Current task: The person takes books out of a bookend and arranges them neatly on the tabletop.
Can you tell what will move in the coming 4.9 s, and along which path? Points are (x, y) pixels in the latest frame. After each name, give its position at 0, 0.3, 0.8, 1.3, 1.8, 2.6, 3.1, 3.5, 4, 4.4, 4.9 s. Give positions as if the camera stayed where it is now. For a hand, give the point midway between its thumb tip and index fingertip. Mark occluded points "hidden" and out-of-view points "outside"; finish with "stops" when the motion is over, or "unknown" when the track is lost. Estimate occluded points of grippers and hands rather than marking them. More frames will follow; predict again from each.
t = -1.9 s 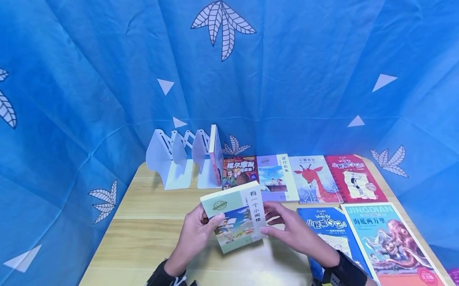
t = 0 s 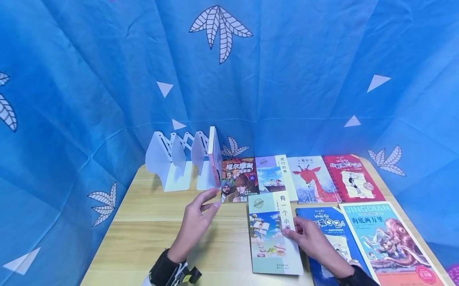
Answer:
light green paperback book: (274, 234) (280, 237) (283, 239) stops
pink paperback book: (215, 156) (215, 156) (215, 156) (215, 156) (215, 156) (215, 156) (215, 156) (215, 155) (215, 157) (213, 162) (209, 173)
left hand: (213, 196) (212, 196) (212, 196) (211, 197) (208, 194) (202, 168) (209, 155) (212, 154) (211, 159) (208, 167) (202, 177)
right hand: (279, 229) (285, 232) (289, 238) (291, 243) (294, 245) (295, 234) (296, 233) (297, 235) (296, 234) (295, 235) (291, 232)

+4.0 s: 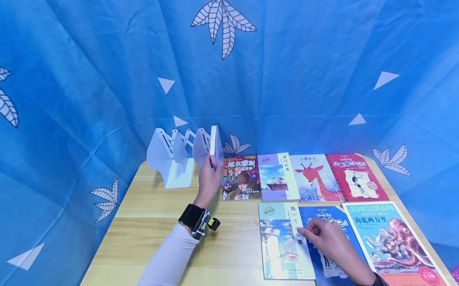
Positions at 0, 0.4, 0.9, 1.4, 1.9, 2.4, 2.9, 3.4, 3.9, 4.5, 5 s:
pink paperback book: (217, 155) (214, 160) (210, 170) (206, 182) (207, 191) (218, 201) (224, 215) (226, 218) (225, 222) (237, 229) (242, 238)
left hand: (213, 157) (210, 165) (204, 175) (197, 185) (194, 194) (203, 201) (209, 207) (207, 204) (204, 199) (189, 193) (191, 192)
right hand: (297, 233) (297, 234) (293, 231) (281, 223) (261, 209) (246, 201) (237, 206) (238, 208) (235, 213) (245, 223) (252, 233)

